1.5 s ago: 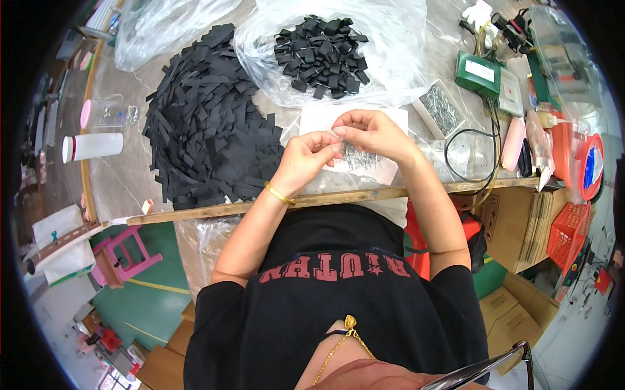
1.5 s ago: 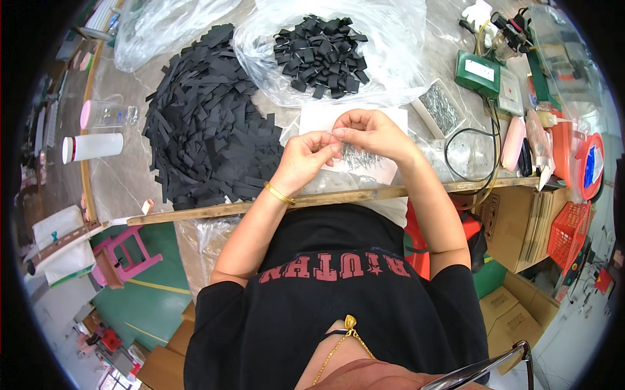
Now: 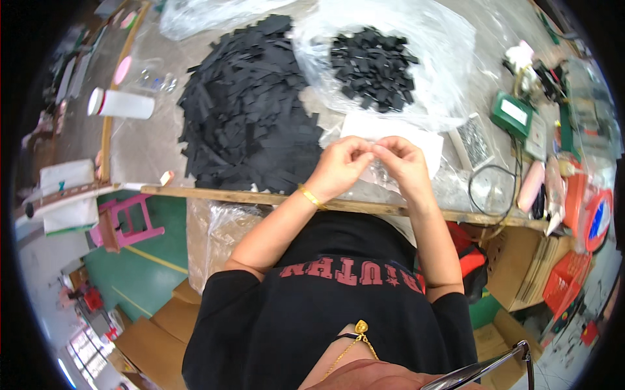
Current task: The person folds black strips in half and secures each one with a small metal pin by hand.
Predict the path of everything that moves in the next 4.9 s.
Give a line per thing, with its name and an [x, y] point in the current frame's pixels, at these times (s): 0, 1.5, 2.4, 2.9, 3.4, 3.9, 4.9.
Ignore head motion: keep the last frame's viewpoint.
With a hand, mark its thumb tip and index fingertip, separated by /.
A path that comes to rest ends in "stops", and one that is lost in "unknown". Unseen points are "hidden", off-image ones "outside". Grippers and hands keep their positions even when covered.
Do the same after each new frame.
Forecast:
black fabric strip: hidden hidden hidden [312, 112] [343, 132] [348, 129] [347, 128]
left hand: [372, 155]/[371, 154] [371, 139]/[378, 146] [312, 114]/[309, 111] [311, 110]/[305, 105] [338, 129]/[339, 123] stops
right hand: [378, 148]/[377, 147] [388, 139]/[386, 130] [383, 137]/[382, 134] [366, 144]/[367, 142] [349, 150]/[351, 144] [351, 145]/[351, 142] [353, 141]/[356, 138]

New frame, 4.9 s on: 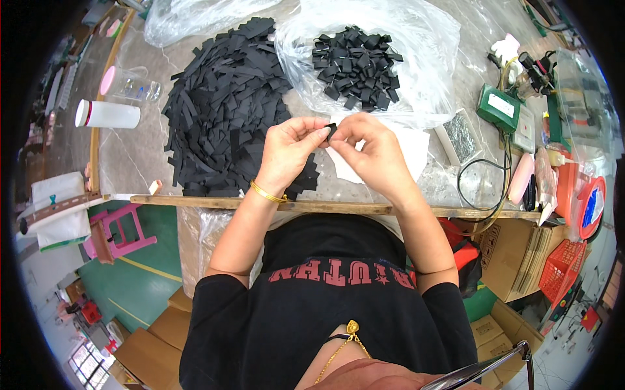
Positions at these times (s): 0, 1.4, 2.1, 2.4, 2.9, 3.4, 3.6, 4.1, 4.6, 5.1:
black fabric strip: [331, 130] [339, 124] [340, 130] [341, 131] [342, 134] [343, 138] [343, 139] [344, 140] [345, 141] [339, 133]
small metal pin: hidden [343, 129] [344, 134] [345, 134] [347, 138] [347, 142] [347, 143] [348, 143] [347, 143] [347, 138]
left hand: [325, 132]/[327, 125] [334, 125]/[337, 118] [336, 128]/[339, 124] [336, 132]/[339, 124] [339, 140]/[343, 134] [337, 136]/[341, 136] [337, 138]/[342, 137] [337, 140]/[342, 140] [340, 144]/[342, 143] [339, 139]/[340, 130]
right hand: [338, 143]/[341, 139] [346, 131]/[347, 128] [350, 136]/[358, 130] [349, 137]/[357, 130] [347, 139]/[358, 134] [351, 144]/[359, 143] [350, 146]/[359, 144] [352, 148]/[364, 145] [353, 145]/[361, 140] [356, 139]/[351, 142]

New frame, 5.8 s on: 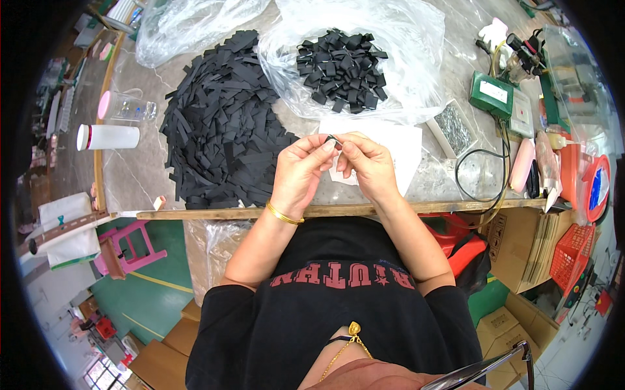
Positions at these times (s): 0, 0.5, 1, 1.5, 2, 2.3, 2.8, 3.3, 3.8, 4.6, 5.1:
black fabric strip: [332, 139] [334, 141] [329, 70] hidden hidden hidden hidden hidden hidden hidden hidden
left hand: [328, 146]/[332, 138] [331, 147]/[335, 143] [341, 80]/[325, 61] [307, 122]/[304, 110] [336, 149]/[337, 141] [360, 157]/[363, 151] [356, 157]/[358, 155] [356, 154]/[358, 154] [352, 160]/[352, 161] stops
right hand: [346, 144]/[335, 138] [346, 145]/[336, 142] [361, 149]/[361, 144] [358, 163]/[361, 161] [358, 155]/[359, 151] [363, 145]/[362, 144] [361, 147]/[362, 150] [362, 143]/[362, 147] [370, 160]/[364, 153] [365, 162]/[362, 151] [361, 160]/[360, 152]

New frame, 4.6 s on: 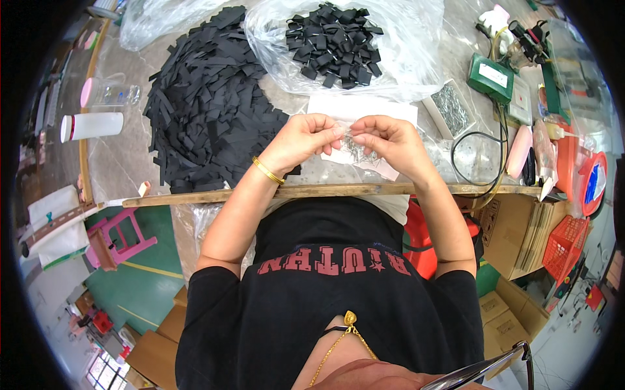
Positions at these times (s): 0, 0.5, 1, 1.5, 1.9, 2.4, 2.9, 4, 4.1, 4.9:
black fabric strip: hidden hidden hidden hidden [279, 121] [262, 103] [300, 109] [312, 114] [316, 119] [319, 108]
small metal pin: [351, 134] [346, 134] [355, 119] [357, 119] [346, 120] hidden hidden hidden [325, 103] [329, 104]
left hand: [341, 131]/[340, 140] [342, 135]/[344, 141] [349, 143]/[360, 129] [337, 148]/[343, 131] [276, 129]/[272, 122] [259, 98]/[260, 99] [295, 104]/[299, 105] [305, 115]/[308, 108] [308, 118]/[312, 111] [314, 110]/[316, 102]
right hand: [357, 139]/[354, 129] [353, 137]/[353, 129] [358, 121]/[357, 117] [362, 121]/[361, 115] [350, 125]/[351, 121] [325, 137]/[324, 133] [313, 142]/[307, 135] [326, 118]/[326, 116] [330, 112]/[329, 109] [336, 105]/[333, 102]

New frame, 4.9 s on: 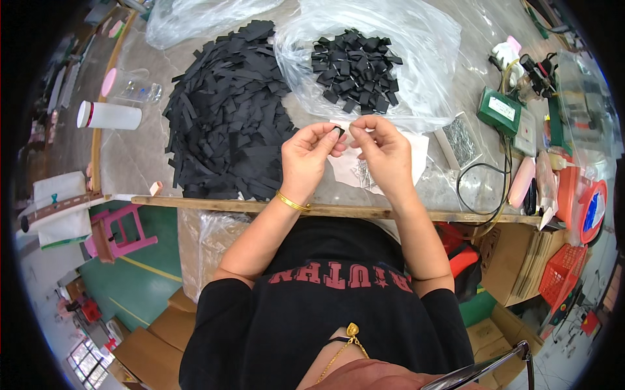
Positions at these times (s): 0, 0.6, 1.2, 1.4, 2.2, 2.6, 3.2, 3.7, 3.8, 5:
black fabric strip: [339, 132] [339, 134] [342, 137] [341, 138] [343, 139] [343, 143] [342, 151] [342, 154] [342, 154] [346, 158]
small metal pin: [349, 130] [344, 138] [347, 140] [346, 141] [348, 143] [347, 146] [349, 151] [350, 152] [349, 152] [353, 156]
left hand: [334, 134]/[337, 126] [333, 136]/[336, 129] [336, 138]/[339, 132] [336, 138]/[339, 131] [337, 139]/[340, 136] [337, 144]/[339, 141] [337, 147]/[341, 146] [338, 151]/[343, 148] [338, 151]/[342, 148] [340, 153]/[346, 153]
right hand: [355, 131]/[353, 128] [347, 140]/[353, 135] [351, 142]/[357, 135] [351, 143]/[357, 135] [353, 146]/[357, 143] [355, 148]/[359, 148] [355, 153]/[360, 149] [356, 155]/[361, 148] stops

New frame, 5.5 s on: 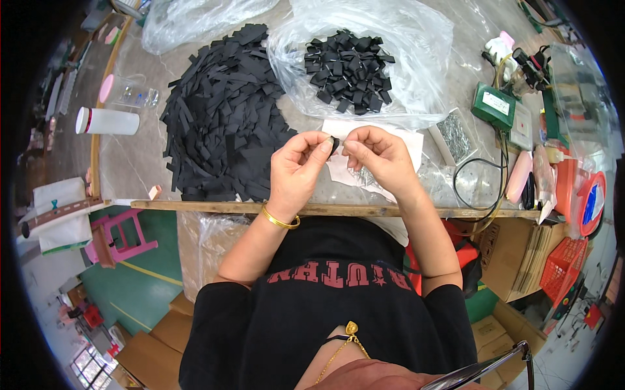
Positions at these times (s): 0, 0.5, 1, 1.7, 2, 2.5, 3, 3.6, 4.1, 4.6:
left hand: [330, 146]/[330, 139] [327, 148]/[326, 136] [325, 146]/[327, 136] [331, 149]/[331, 139] [327, 147]/[328, 138] [329, 150]/[331, 143] [330, 148]/[331, 142] outside [308, 29]/[445, 108] [271, 134]/[391, 137]
right hand: [349, 145]/[345, 141] [348, 142]/[343, 143] [347, 144]/[352, 140] [347, 141]/[341, 148] [354, 137]/[342, 135] [349, 146]/[336, 141] [348, 145]/[336, 139] [410, 139]/[390, 137] [403, 137]/[388, 136] unknown

